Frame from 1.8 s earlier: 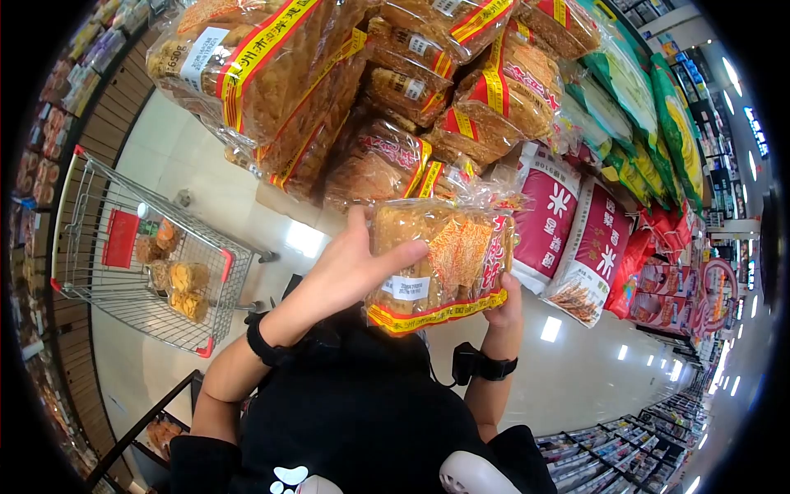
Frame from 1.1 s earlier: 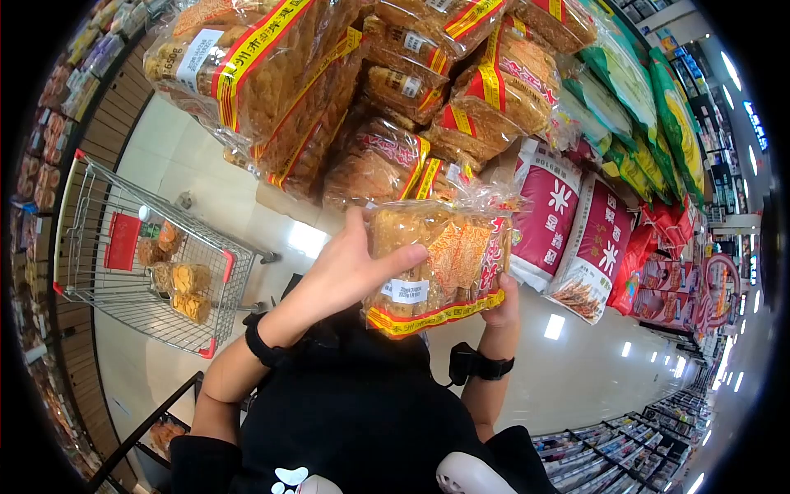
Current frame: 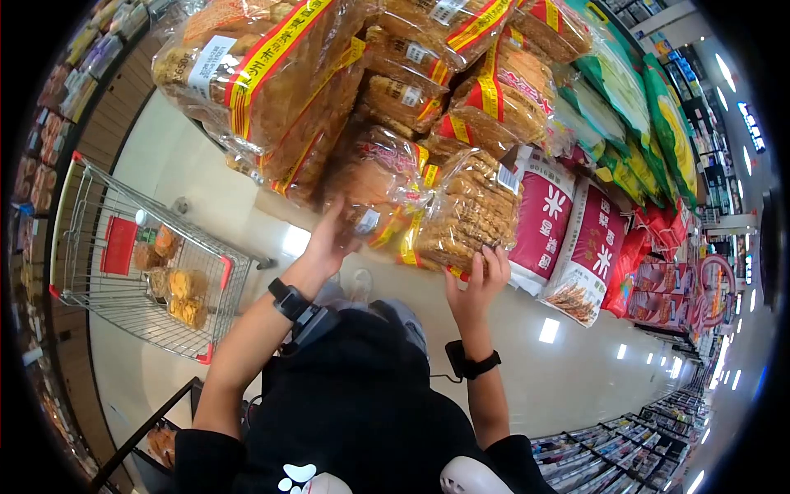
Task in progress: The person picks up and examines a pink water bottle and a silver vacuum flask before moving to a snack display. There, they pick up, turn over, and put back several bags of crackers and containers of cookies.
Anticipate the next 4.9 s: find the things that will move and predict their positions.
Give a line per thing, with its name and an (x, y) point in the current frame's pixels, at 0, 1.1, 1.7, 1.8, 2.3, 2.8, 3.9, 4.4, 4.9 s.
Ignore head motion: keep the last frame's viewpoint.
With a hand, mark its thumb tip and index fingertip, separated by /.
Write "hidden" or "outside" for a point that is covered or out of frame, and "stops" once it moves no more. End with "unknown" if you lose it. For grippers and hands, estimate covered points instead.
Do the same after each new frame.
cracker bag with yellow-red stripe: (469, 212) (464, 218) (464, 218) (464, 218) (464, 218) (464, 218) (396, 156) (402, 124) (402, 124)
left hand: (341, 193)/(350, 206) (348, 192)/(354, 199) (349, 193)/(352, 203) (349, 193)/(352, 202) (350, 195)/(352, 203) (349, 195)/(353, 204) (375, 194)/(370, 161) (394, 208)/(409, 186) (392, 211)/(406, 187)
right hand: (446, 267)/(469, 252) (394, 285)/(397, 265) (375, 277)/(385, 265) (375, 276)/(385, 266) (377, 275)/(387, 265) (382, 275)/(385, 266) (418, 185)/(435, 172) (524, 99)/(527, 111) (541, 103)/(539, 116)

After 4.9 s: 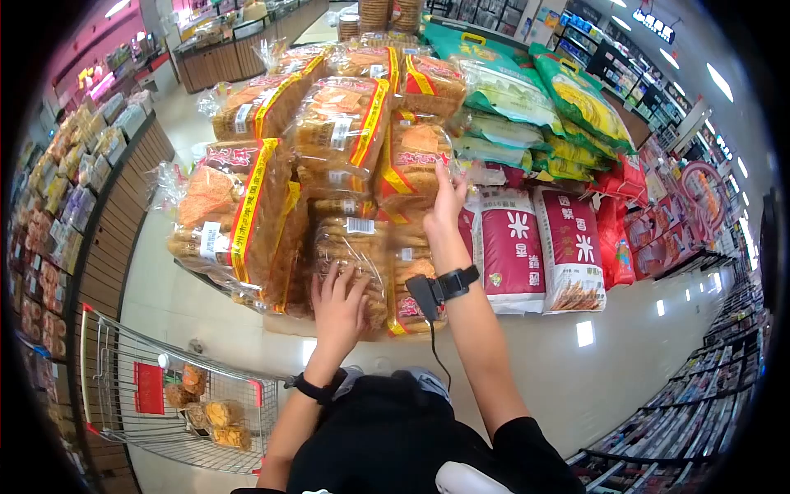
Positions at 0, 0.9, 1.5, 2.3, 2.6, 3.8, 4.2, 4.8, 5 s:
cracker bag with yellow-red stripe: (416, 163) (415, 282) (376, 293) (352, 341) (358, 304) (421, 162) (423, 166) (410, 182) (410, 182)
left hand: (363, 298)/(365, 277) (341, 296)/(340, 262) (337, 339)/(311, 271) (289, 359)/(312, 337) (300, 336)/(327, 317) (386, 278)/(364, 241) (383, 276)/(363, 240) stops
right hand: (440, 165)/(447, 173) (480, 273)/(470, 245) (437, 269)/(427, 243) (425, 315)/(408, 267) (446, 324)/(417, 282) (446, 158)/(441, 158) (438, 156)/(447, 157) (345, 161)/(334, 109) (346, 149)/(341, 108)

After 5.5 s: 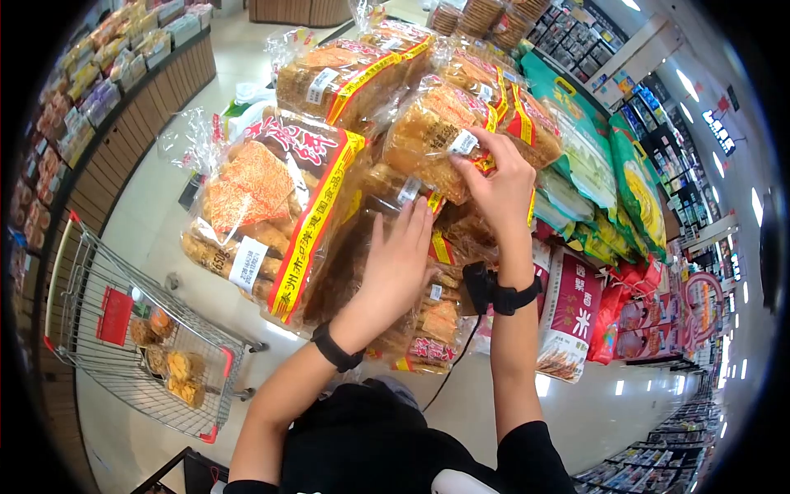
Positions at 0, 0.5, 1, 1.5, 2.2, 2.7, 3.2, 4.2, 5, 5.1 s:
metal shopping cart with red trim: (148, 340) (148, 340) (148, 340) (121, 327) (112, 280) hidden hidden (134, 175) stops
clear bag of round cookies with yellow tie: hidden hidden hidden hidden (385, 49) (385, 49) (385, 49) (408, 39) (408, 43) (395, 25)
left hand: (429, 268)/(428, 210) (371, 350)/(379, 326) (247, 372)/(245, 362) (220, 354)/(221, 349) (162, 329)/(165, 324) (154, 223)/(156, 223) (141, 176)/(144, 180) (278, 28)/(285, 28) (319, 12)/(324, 14) (322, 10)/(332, 11)
right hand: (457, 159)/(473, 132) (452, 177)/(464, 140) (437, 227)/(444, 184) (127, 336)/(131, 327) (134, 171)/(141, 172) (176, 106)/(182, 107) (172, 69)/(174, 70) (384, 19)/(385, 33) (385, 20)/(391, 34) (367, 3)/(379, 14)

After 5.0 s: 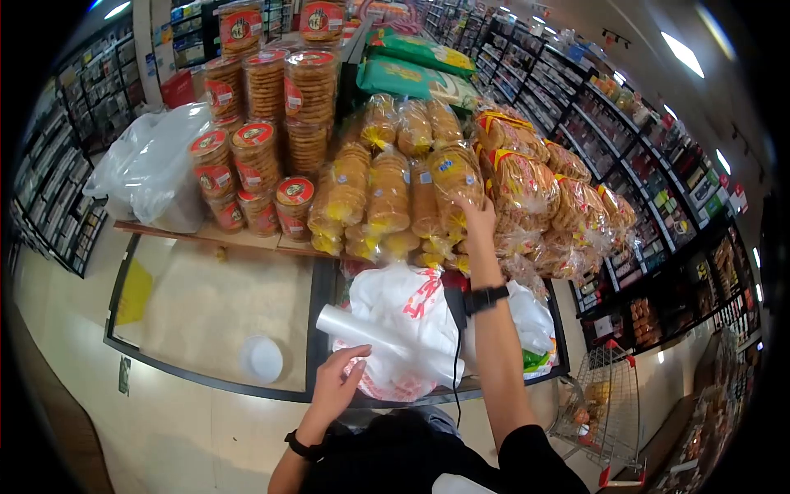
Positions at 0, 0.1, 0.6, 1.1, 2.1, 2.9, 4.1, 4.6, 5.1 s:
clear bag of round cookies with yellow tie: (457, 183) (445, 190) (423, 312) (419, 295) (426, 310) (415, 318) (423, 308) (432, 315) (446, 332)
left hand: (363, 364)/(365, 348) (359, 357)/(355, 334) (382, 332)/(379, 297) (412, 348)/(391, 311) (425, 352)/(406, 325) (410, 331)/(405, 328) (421, 363)/(400, 318) (423, 363)/(414, 318) (443, 380)/(449, 366)
right hand: (456, 198)/(476, 193) (464, 212)/(471, 197) (480, 245)/(456, 238) (452, 291)/(453, 262) (457, 292)/(459, 274) (441, 295)/(432, 299) (461, 325)/(453, 284) (468, 318)/(443, 289) (478, 322)/(449, 299)

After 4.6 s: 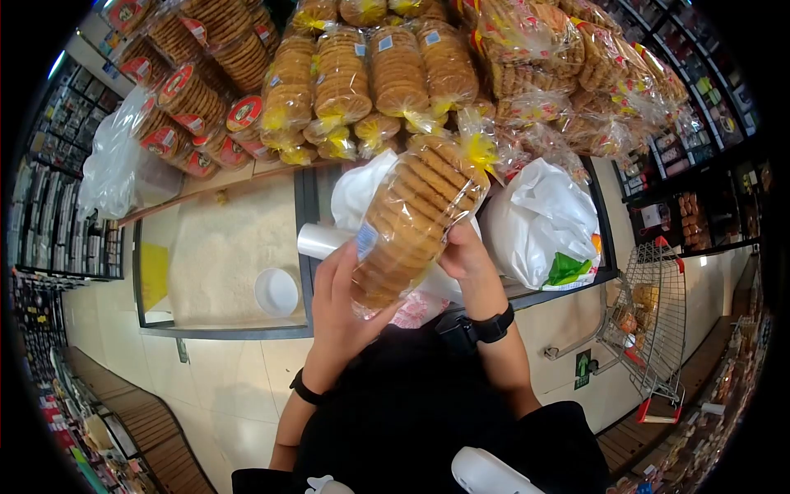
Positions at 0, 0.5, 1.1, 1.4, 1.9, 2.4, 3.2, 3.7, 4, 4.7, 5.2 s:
clear bag of round cookies with yellow tie: (413, 222) (437, 243) (470, 271) (478, 273) (467, 264) (445, 261) (436, 270) (435, 271) (435, 271) (429, 263) (425, 264)
left hand: (396, 299)/(357, 244) (422, 326)/(417, 314) (441, 359)/(456, 360) (441, 361)/(454, 362) (441, 354)/(450, 362) (399, 333)/(381, 295) (405, 310)/(420, 297) (395, 306)/(420, 303) (411, 312)/(423, 301) (385, 295)/(412, 281) (383, 294)/(414, 276)
right hand: (451, 230)/(420, 185) (479, 230)/(431, 199) (496, 236)/(459, 199) (502, 240)/(468, 206) (485, 232)/(452, 206) (450, 225)/(407, 236) (435, 232)/(387, 266) (428, 229)/(382, 269) (429, 231)/(384, 270) (435, 231)/(394, 265) (439, 236)/(399, 268)

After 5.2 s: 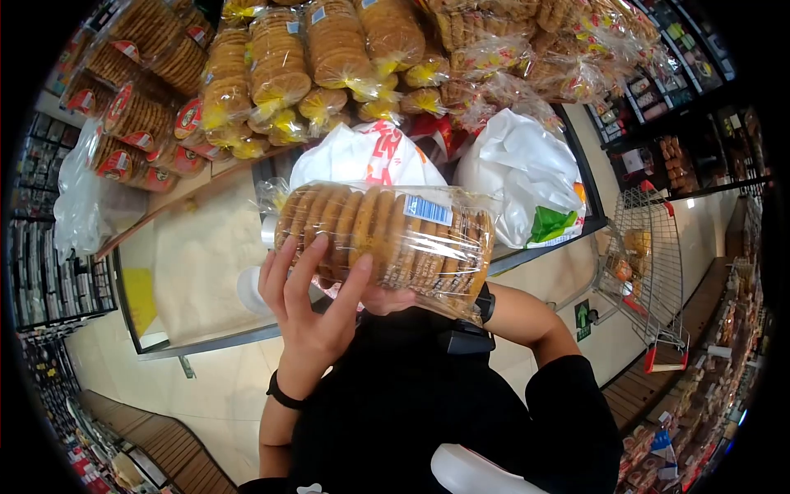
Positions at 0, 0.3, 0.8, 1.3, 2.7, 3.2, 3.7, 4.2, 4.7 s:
clear bag of round cookies with yellow tie: (384, 241) (391, 239) (391, 237) (392, 233) (354, 3) stops
clear bag of round cookies with yellow tie: (279, 58) (279, 58) (279, 58) (279, 58) (279, 58) (279, 58) (275, 58) (291, 189) (325, 221)
left hand: (340, 282)/(367, 258) (339, 278)/(367, 253) (347, 271)/(366, 247) (341, 269)/(360, 241) (271, 260)/(262, 250) (258, 170)/(230, 141) (266, 120)/(262, 115) (179, 168)/(193, 175) (233, 189)/(246, 169)
right hand: (399, 207)/(357, 250) (398, 211)/(356, 255) (399, 212)/(358, 252) (406, 210)/(362, 245) outside outside (325, 108)/(327, 58) (294, 248)/(284, 146) (326, 245)/(309, 191)

